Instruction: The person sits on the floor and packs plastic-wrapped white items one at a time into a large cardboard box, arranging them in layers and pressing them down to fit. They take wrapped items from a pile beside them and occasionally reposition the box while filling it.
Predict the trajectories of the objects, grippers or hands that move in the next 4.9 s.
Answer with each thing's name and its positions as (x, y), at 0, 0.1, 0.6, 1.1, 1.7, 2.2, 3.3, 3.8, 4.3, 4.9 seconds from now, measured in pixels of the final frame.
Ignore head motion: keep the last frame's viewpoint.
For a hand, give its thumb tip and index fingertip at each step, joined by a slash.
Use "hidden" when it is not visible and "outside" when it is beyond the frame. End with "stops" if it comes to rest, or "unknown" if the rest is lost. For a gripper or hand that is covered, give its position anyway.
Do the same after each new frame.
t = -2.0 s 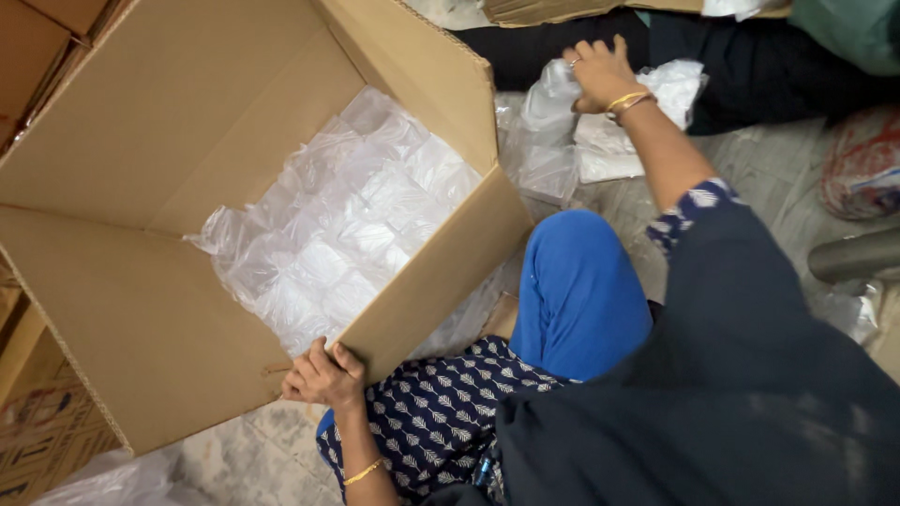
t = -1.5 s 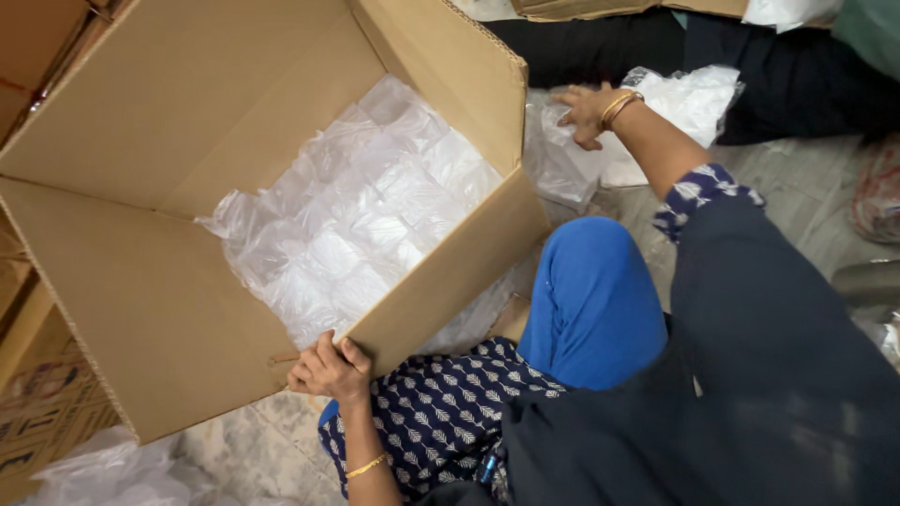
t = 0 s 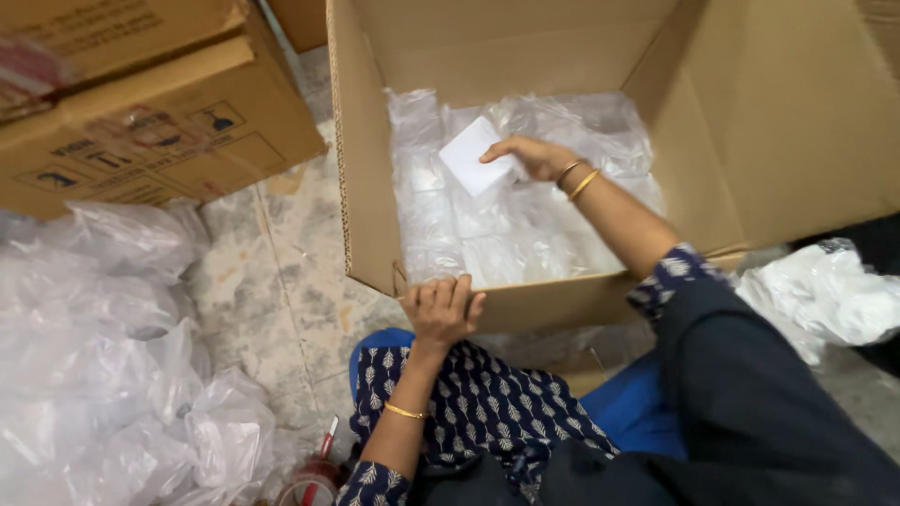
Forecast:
large open cardboard box: (548, 155) (541, 156) (536, 157) (532, 154) (545, 167) (510, 177) (517, 163) (515, 156) (525, 161) (536, 161)
plastic-wrapped white item: (481, 157) (489, 162) (465, 106) (470, 105) (467, 130) stops
plastic-wrapped white item: hidden hidden hidden hidden hidden (739, 260) outside (529, 245) (516, 245) hidden
left hand: (481, 291)/(463, 275) (483, 294)/(465, 278) (486, 299)/(467, 281) (484, 291)/(466, 276) (486, 310)/(472, 301) (455, 303)/(440, 292) (449, 297)/(433, 288) (459, 293)/(444, 282) (471, 290)/(455, 277) (267, 381)/(209, 408)
right hand: (488, 159)/(484, 161) (502, 151)/(496, 146) (465, 113)/(483, 130) (468, 119)/(494, 85) (446, 222)/(441, 183) (760, 282)/(776, 266) outside (529, 246)/(524, 208) (519, 259)/(501, 227) (500, 267)/(501, 259)

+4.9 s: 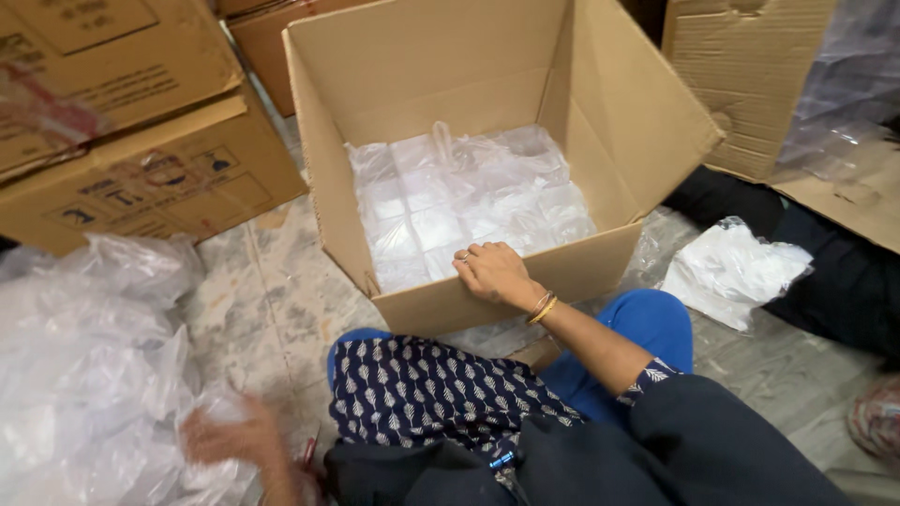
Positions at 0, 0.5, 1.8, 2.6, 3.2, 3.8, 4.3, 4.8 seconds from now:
large open cardboard box: (471, 169) (473, 175) (489, 178) (489, 178) (484, 194) (503, 176) stops
plastic-wrapped white item: (222, 422) (233, 426) (522, 278) (525, 278) (493, 200) hidden hidden hidden
plastic-wrapped white item: hidden hidden hidden hidden hidden hidden (71, 363) (141, 350)
left hand: (253, 399)/(197, 425) (277, 387)/(221, 404) (537, 380)/(540, 327) (471, 280)/(426, 242) (433, 277)/(429, 268) (340, 325)/(318, 326) (134, 351)/(46, 356) (225, 368)/(161, 342)
right hand: (458, 266)/(459, 261) (463, 262)/(465, 257) (493, 329)/(483, 285) (484, 347)/(484, 323) (489, 206)/(485, 190) (497, 245)/(490, 222) (504, 248)/(503, 235) (505, 246)/(506, 231)

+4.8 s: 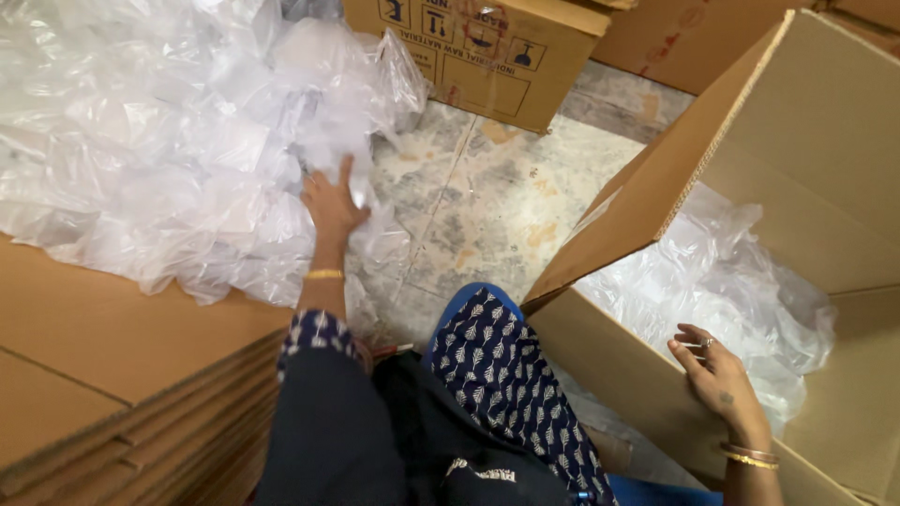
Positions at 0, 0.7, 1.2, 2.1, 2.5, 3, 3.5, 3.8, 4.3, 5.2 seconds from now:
large open cardboard box: (731, 274) (731, 274) (731, 274) (731, 274) (745, 291) (773, 307) (754, 306) stops
plastic-wrapped white item: (335, 148) (547, 354) (846, 310) hidden hidden hidden hidden hidden hidden hidden
plastic-wrapped white item: hidden (420, 302) (408, 300) (701, 359) (744, 232) stops
plastic-wrapped white item: hidden hidden hidden (413, 318) (413, 318) (413, 318) (413, 318) (413, 318) (426, 270) (746, 380)
left hand: (369, 212)/(350, 155) (548, 387)/(534, 339) (412, 302)/(408, 244) (616, 355)/(627, 316) (614, 322)/(606, 306) (571, 334)/(575, 318) (376, 344)/(365, 299) (392, 346)/(394, 290) (439, 286)/(414, 239) (325, 305)/(323, 259)
right hand: (675, 345)/(682, 330) (541, 392)/(572, 323) (878, 326)/outside (656, 365)/(682, 315) (763, 214)/(800, 220) (649, 308)/(670, 275) (666, 373)/(666, 328) (644, 398)/(647, 350) (628, 417)/(636, 365) (736, 370)/(754, 355)

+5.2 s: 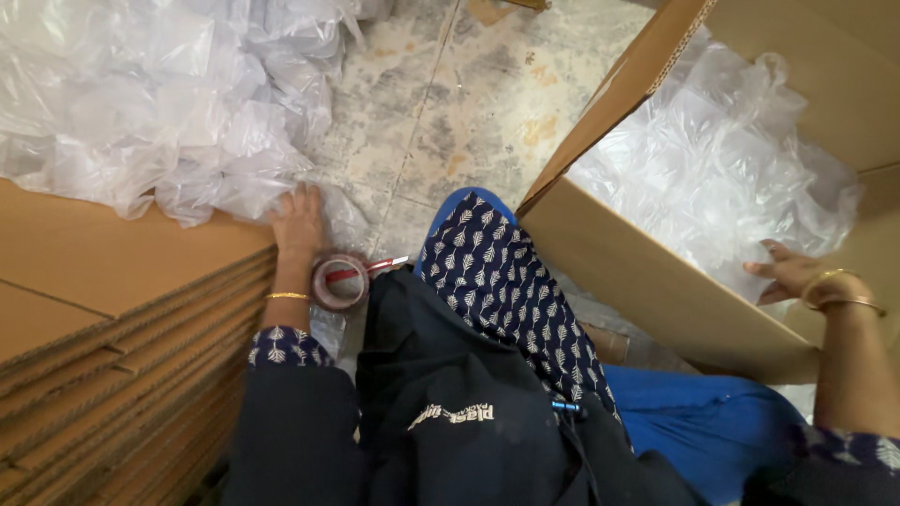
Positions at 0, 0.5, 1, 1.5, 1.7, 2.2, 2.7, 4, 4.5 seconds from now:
plastic-wrapped white item: (323, 218) (638, 259) (758, 264) hidden hidden hidden hidden hidden hidden
plastic-wrapped white item: hidden hidden hidden (853, 413) (853, 413) (807, 390) (793, 385) (834, 165) hidden
left hand: (323, 223)/(313, 176) (611, 304)/(641, 247) (734, 240)/(804, 195) (743, 247)/(778, 219) (752, 299)/(798, 281) (712, 258)/(734, 237) (710, 266)/(733, 243) (736, 284)/(756, 259) (582, 264)/(596, 258)
right hand: (743, 259)/(764, 243) (633, 312)/(685, 237) (744, 227)/(765, 202) (843, 429)/(857, 425) (757, 389)/(824, 386) (726, 363)/(781, 358) (711, 367)/(759, 367) (738, 176)/(763, 158) (710, 194)/(758, 154)

